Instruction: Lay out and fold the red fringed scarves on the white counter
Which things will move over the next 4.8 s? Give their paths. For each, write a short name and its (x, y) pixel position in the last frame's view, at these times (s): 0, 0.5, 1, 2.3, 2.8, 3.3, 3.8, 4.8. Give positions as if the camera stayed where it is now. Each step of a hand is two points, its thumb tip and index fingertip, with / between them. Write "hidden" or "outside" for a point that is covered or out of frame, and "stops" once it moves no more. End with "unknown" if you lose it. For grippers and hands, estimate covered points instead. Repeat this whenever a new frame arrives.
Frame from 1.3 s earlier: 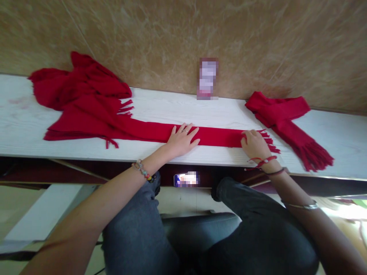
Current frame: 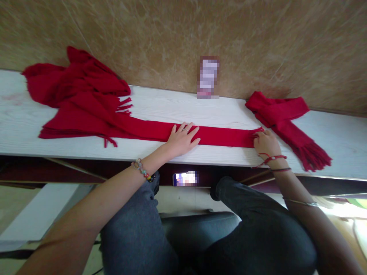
red fringed scarf: (156, 131) (156, 131) (156, 131) (165, 133) (156, 132) stops
right hand: (256, 138)/(254, 136) (249, 135)/(243, 131) (229, 137)/(226, 126) (203, 141)/(201, 131) (182, 144)/(175, 140) (184, 141)/(179, 139) (183, 145)/(174, 143) (183, 144)/(175, 138)

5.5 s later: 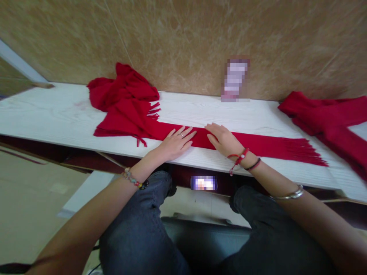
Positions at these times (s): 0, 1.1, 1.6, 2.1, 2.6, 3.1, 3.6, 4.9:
right hand: (207, 136)/(201, 129) (270, 136)/(270, 127) (200, 146)/(199, 134) (202, 147)/(197, 136) (208, 146)/(196, 141) (208, 149)/(197, 144) (180, 140)/(178, 130) (182, 141)/(178, 132)

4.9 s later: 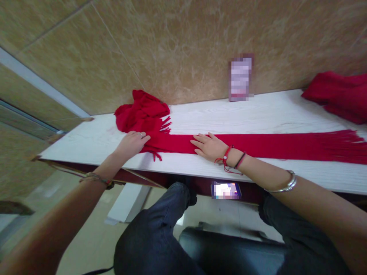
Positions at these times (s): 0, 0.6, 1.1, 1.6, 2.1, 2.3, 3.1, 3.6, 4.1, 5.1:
red fringed scarf: (186, 144) (191, 144) (195, 143) (195, 143) (196, 142) (196, 141) (193, 142) (194, 141) (194, 141) (188, 140)
left hand: (151, 144)/(151, 141) (192, 144)/(194, 135) (191, 142)/(193, 133) (230, 149)/(234, 139) (250, 150)/(260, 150) (245, 146)/(258, 145) (272, 138)/(272, 129) (282, 136)/(278, 133) (276, 137)/(272, 133) (271, 98)/(278, 92)
right hand: (194, 150)/(190, 142) (214, 148)/(208, 139) (269, 136)/(259, 130) (275, 136)/(265, 127) (311, 153)/(291, 147) (309, 150)/(296, 151) (300, 153)/(292, 152) (301, 150)/(292, 151) (288, 149)/(279, 151) (289, 126)/(283, 108)

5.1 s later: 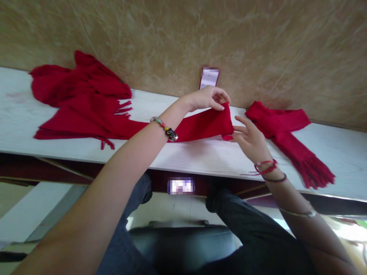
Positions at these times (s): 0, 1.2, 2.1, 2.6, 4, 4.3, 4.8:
red fringed scarf: (148, 131) (158, 136) (163, 136) (153, 132) (164, 136) (166, 137) (169, 138)
left hand: (224, 109)/(230, 105) (210, 121)/(213, 120) (214, 121)/(214, 125) (211, 134)/(208, 122) (201, 148)/(203, 135) (162, 122)/(161, 111) unknown
right hand: (232, 132)/(231, 118) (227, 125)/(227, 114) (230, 123)/(229, 112) (223, 143)/(219, 138) (227, 140)/(223, 133) (198, 137)/(194, 127) (193, 143)/(187, 135)

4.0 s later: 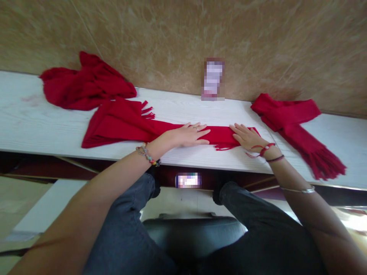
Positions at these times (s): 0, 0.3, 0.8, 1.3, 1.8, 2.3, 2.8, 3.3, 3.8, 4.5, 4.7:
left hand: (208, 143)/(209, 130) (169, 119)/(167, 108) unknown
right hand: (234, 135)/(228, 127) (205, 132)/(200, 122) (200, 139)/(193, 130) (213, 140)/(206, 131) (222, 139)/(214, 131) (213, 146)/(205, 135) (216, 142)/(204, 139) stops

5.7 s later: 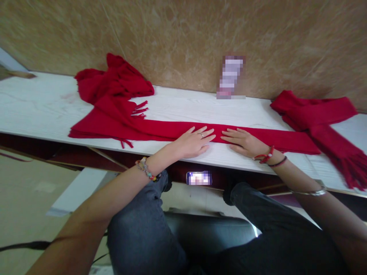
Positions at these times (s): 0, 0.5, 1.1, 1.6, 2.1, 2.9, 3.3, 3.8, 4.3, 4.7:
left hand: (207, 146)/(215, 136) (210, 144)/(214, 137) (207, 151)/(211, 137) (213, 157)/(217, 142) (204, 135)/(200, 132) (206, 140)/(211, 133) stops
right hand: (230, 146)/(219, 139) (231, 149)/(220, 140) (233, 148)/(223, 142) (233, 146)/(224, 142) (232, 142)/(225, 141) (226, 137)/(219, 131) (226, 137)/(219, 133) (226, 138)/(218, 133) (223, 139)/(215, 134) (221, 142)/(214, 135)

